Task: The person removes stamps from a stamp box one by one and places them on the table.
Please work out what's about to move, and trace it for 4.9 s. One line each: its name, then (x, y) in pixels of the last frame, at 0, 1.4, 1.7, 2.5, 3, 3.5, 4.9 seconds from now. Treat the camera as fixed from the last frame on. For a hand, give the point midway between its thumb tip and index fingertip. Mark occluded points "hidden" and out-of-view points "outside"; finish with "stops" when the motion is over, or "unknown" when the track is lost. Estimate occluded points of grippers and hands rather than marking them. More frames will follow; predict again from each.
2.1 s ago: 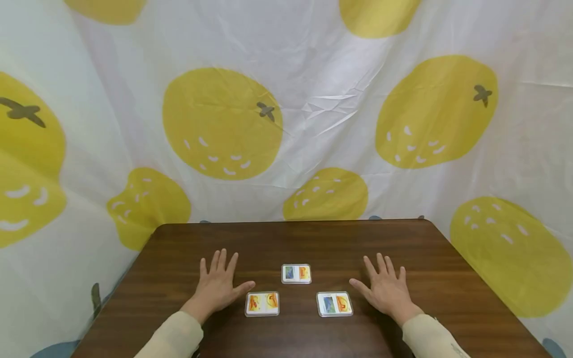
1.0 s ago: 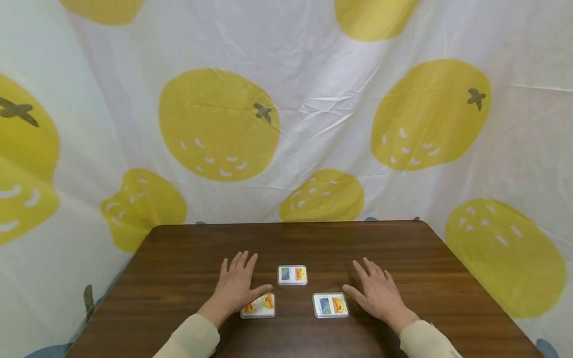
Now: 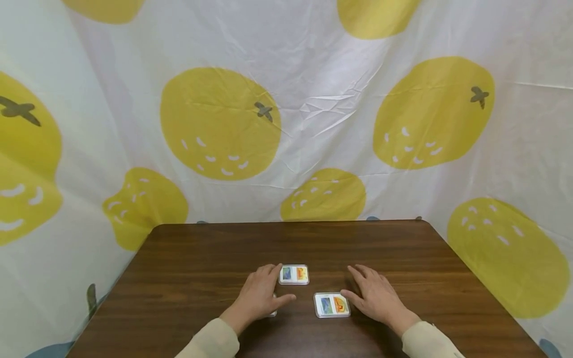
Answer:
left hand: (291, 274) (317, 295) (318, 298) stops

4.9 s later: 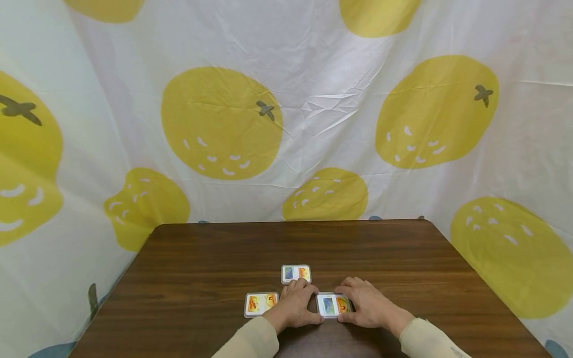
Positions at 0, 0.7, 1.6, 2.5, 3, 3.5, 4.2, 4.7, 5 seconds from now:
clear plastic box lid: (335, 304) (335, 303) (342, 299) (376, 298) (387, 301) stops
right hand: (334, 297) (334, 296) (344, 292) (373, 292) (384, 294) (386, 296) (385, 297) (367, 288) (357, 281)

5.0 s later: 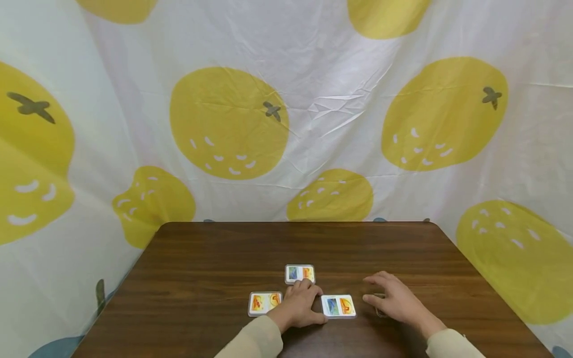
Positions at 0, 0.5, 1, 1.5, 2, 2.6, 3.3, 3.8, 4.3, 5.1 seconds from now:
orange and yellow stamp: (346, 305) (346, 305) (346, 305) (346, 305) (346, 305) (347, 305) (348, 296) (349, 289) stops
right hand: (362, 282) (355, 279) (349, 285) (349, 288) (350, 292) (350, 292) (350, 283) (350, 278) stops

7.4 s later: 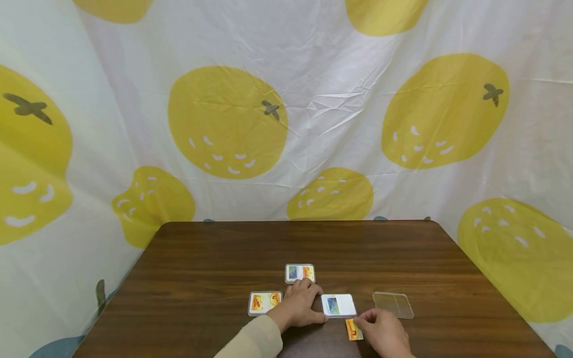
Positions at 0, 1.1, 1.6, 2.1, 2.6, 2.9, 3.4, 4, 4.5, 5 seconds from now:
right hand: (355, 312) (355, 306) (347, 287) (340, 280) (337, 281) stops

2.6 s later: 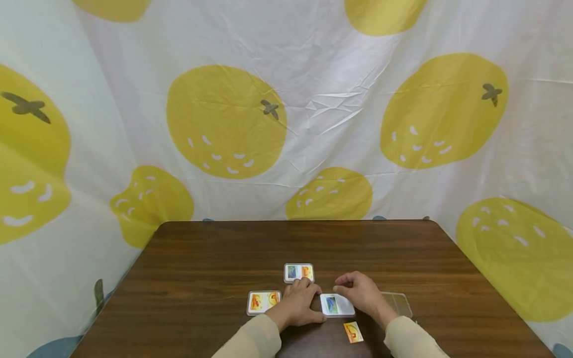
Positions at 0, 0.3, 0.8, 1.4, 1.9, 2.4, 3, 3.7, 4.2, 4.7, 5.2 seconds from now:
blue and green stamp: (332, 305) (332, 305) (332, 305) (333, 303) (334, 302) (333, 299) (332, 293) (338, 290) (339, 298) (338, 314) (338, 330)
right hand: (336, 281) (336, 283) (335, 286) (334, 288) (336, 287) (335, 284) (337, 280) (342, 280) (343, 287) (343, 303) (342, 314)

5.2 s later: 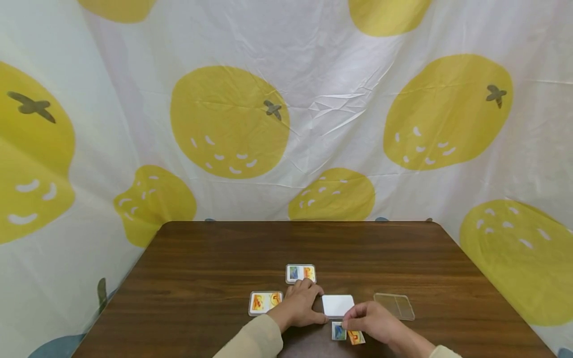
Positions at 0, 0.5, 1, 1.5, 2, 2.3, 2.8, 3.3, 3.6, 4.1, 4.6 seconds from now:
right hand: (344, 315) (341, 316) (340, 315) (341, 311) (344, 305) (348, 299) (370, 291) (391, 290) (395, 292) (394, 299) (392, 300)

